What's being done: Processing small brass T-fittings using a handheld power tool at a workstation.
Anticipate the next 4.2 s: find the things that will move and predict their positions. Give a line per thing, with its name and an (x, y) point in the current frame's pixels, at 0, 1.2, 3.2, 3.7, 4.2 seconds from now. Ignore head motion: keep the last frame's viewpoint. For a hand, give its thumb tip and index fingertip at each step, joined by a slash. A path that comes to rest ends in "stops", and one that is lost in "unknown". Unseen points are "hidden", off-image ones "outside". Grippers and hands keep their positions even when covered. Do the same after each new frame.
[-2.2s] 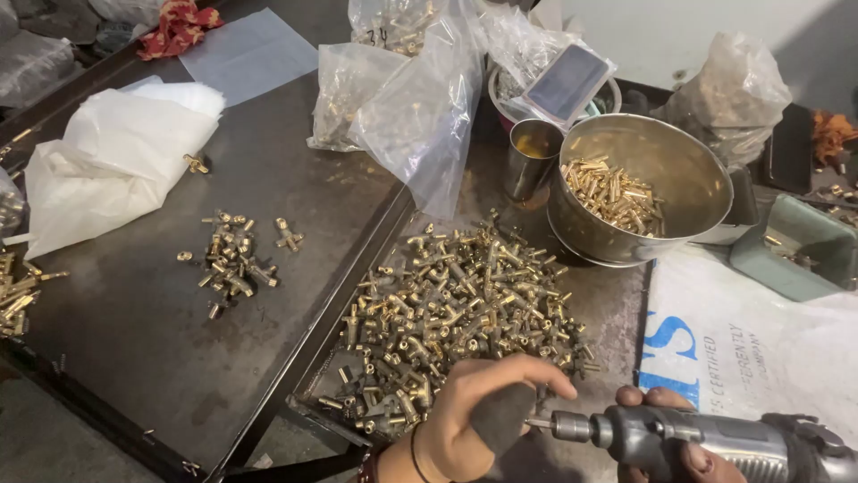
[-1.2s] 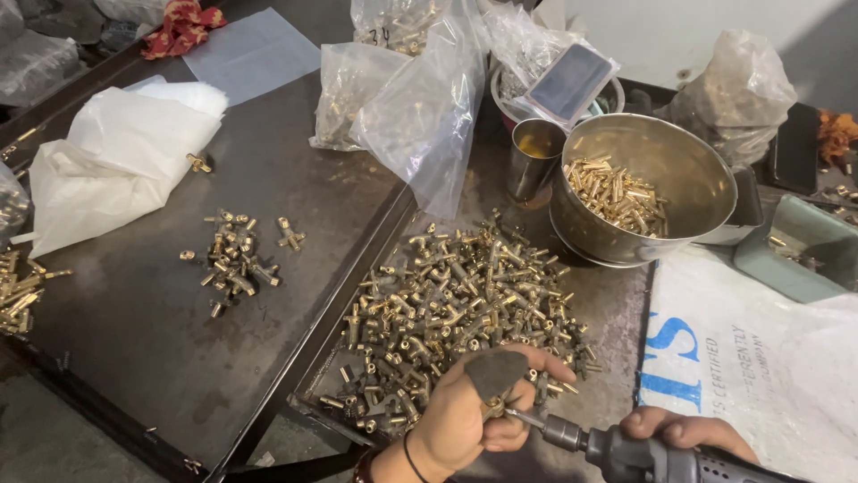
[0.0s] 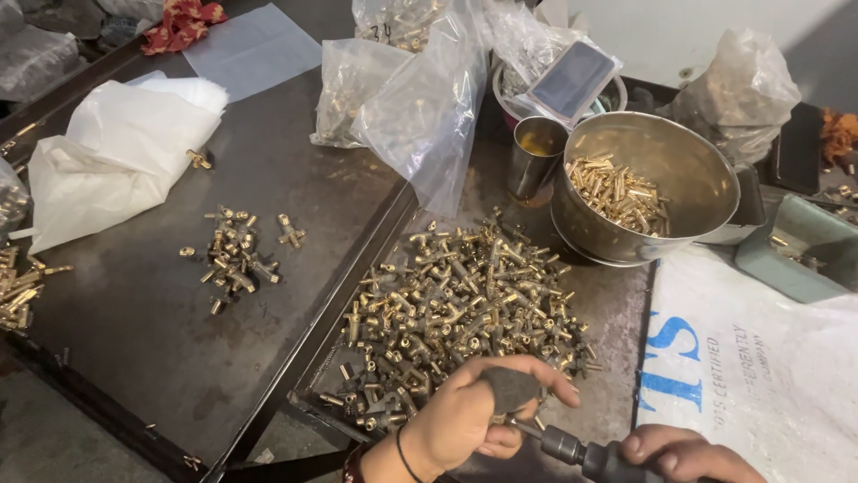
grey handheld power tool: (637, 470) (640, 461) hidden hidden (581, 461)
brass T-fitting with long stem: (507, 419) (166, 291) stops
brass T-fitting: hidden (505, 388) (499, 399) (494, 409) (282, 204)
left hand: (530, 391)/(565, 402) (507, 347)/(507, 376) (526, 369)/(539, 414) (528, 382)/(543, 421) (417, 292)/(417, 262)
right hand: (703, 482)/(677, 462) (672, 469)/(643, 435) unknown

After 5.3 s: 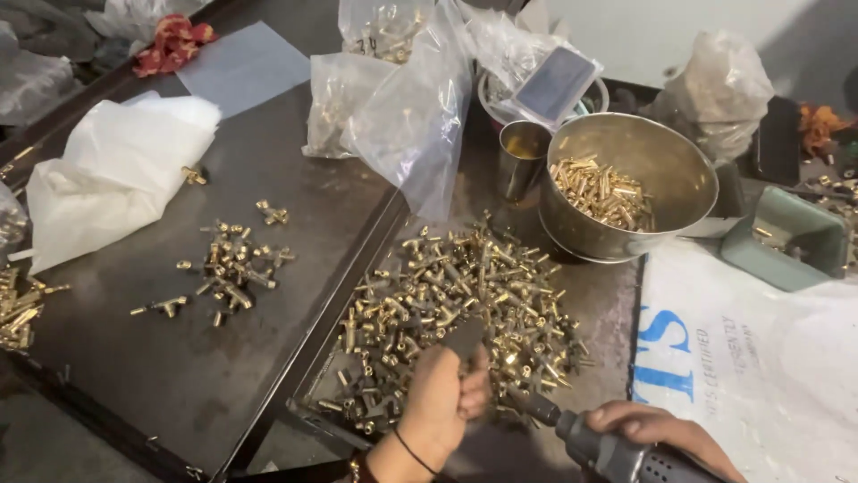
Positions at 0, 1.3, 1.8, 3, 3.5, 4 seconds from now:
grey handheld power tool: (630, 460) (669, 452) (669, 450) (623, 455) (618, 463) (627, 460)
brass T-fitting: (469, 369) (488, 408) (303, 251) (267, 244) hidden hidden
brass T-fitting: hidden hidden hidden (471, 389) (484, 408) (488, 385)
left hand: (464, 338)/(479, 365) (506, 362)/(539, 384) (342, 274)/(337, 263) (456, 359)/(473, 382) (487, 366)/(504, 392) (480, 343)/(509, 379)
right hand: (687, 469)/(634, 431) (690, 450)/(655, 411) (697, 459)/(655, 406) (671, 460)/(629, 429) (674, 470)/(604, 435) (671, 462)/(612, 428)

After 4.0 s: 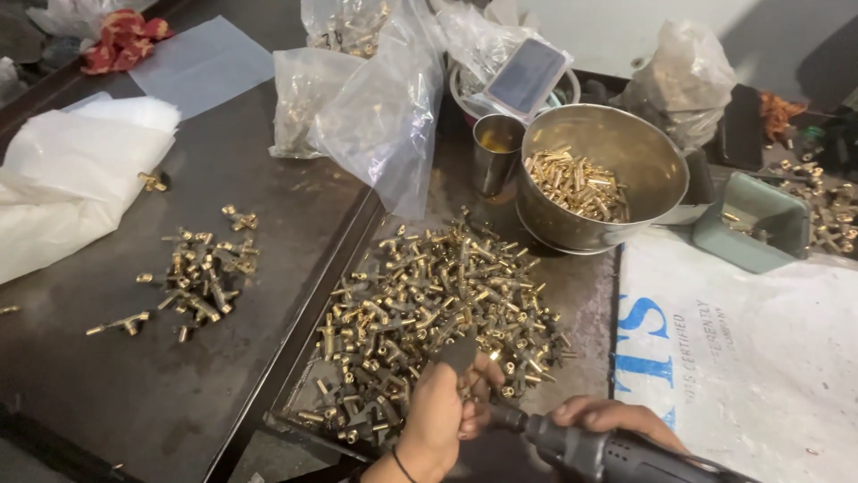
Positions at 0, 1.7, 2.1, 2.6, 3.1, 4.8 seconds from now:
grey handheld power tool: (610, 456) (579, 460) (539, 461) (503, 468) (571, 460) hidden
brass T-fitting: (471, 389) (486, 407) hidden hidden hidden hidden
brass T-fitting: hidden hidden hidden (407, 266) (444, 370) (479, 407)
left hand: (461, 346)/(491, 381) (487, 371)/(504, 391) (361, 281)/(363, 245) (389, 290)/(404, 266) (446, 327)/(456, 359) (495, 370)/(511, 396)
right hand: (652, 456)/(594, 425) (632, 477)/(613, 467) outside/(575, 474) (558, 473)/(542, 478) (605, 465)/(569, 443) unknown

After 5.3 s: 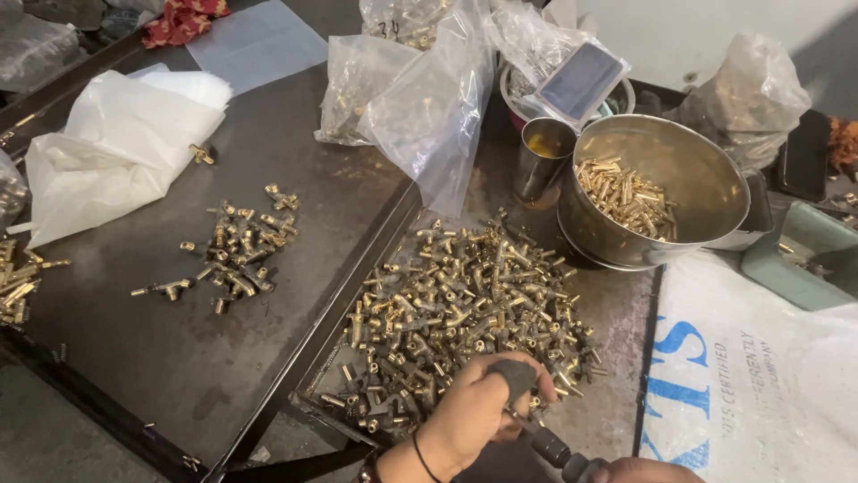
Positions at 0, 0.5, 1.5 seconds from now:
brass T-fitting: (515, 411) (515, 416) (259, 180)
left hand: (526, 376)/(547, 398) (526, 378)/(543, 401) (432, 231)/(443, 216)

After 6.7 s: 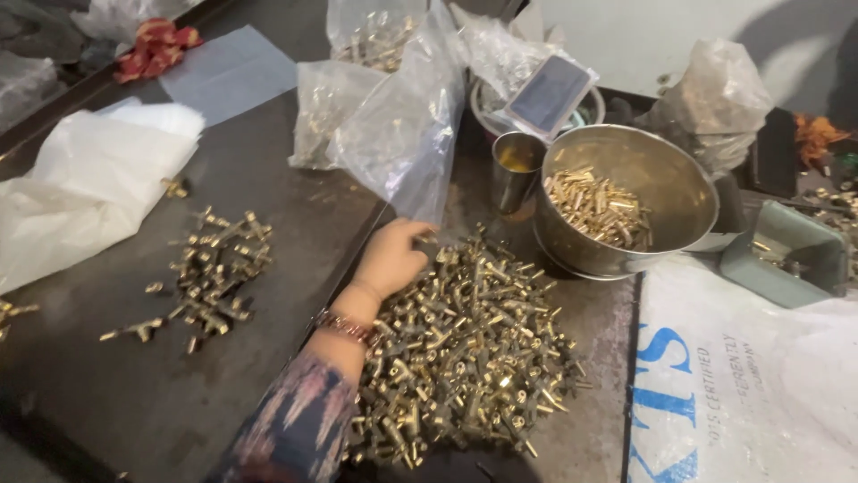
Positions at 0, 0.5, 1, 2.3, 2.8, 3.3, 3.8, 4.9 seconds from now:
brass T-fitting: (429, 241) (495, 418) (496, 421) (502, 426) (500, 429) (497, 431) (500, 426) (501, 425)
left hand: (418, 256)/(434, 230) (493, 367)/(523, 411) (490, 374)/(513, 389) (497, 393)/(529, 388) (503, 393)/(532, 391) (506, 396)/(538, 396) (501, 384)/(529, 391) (504, 381)/(521, 376)

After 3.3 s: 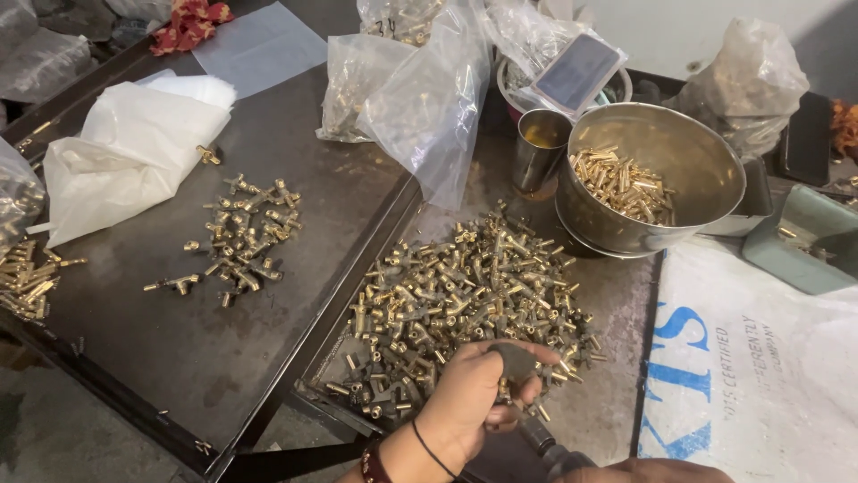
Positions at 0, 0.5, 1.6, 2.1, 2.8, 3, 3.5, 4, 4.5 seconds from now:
grey handheld power tool: (570, 464) (579, 465) (592, 464) (575, 471) (588, 465) (588, 464) (592, 467) (600, 465) (539, 464)
brass T-fitting: (511, 393) (514, 389) (516, 386) (517, 397) (513, 388) (511, 387) (515, 395) (513, 390) (294, 232)
left hand: (521, 361)/(552, 362) (516, 350)/(543, 357) (519, 346)/(537, 341) (532, 365)/(553, 371) (513, 346)/(542, 352) (513, 345)/(537, 345) (519, 355)/(543, 355) (510, 347)/(539, 350) (334, 249)/(331, 225)
right hand: (649, 477)/(634, 479) outside (648, 476)/(633, 477) (682, 464)/(667, 466) (684, 463)/(672, 465) (672, 469)/(662, 473) outside outside/(648, 478) (589, 481)/(570, 472)

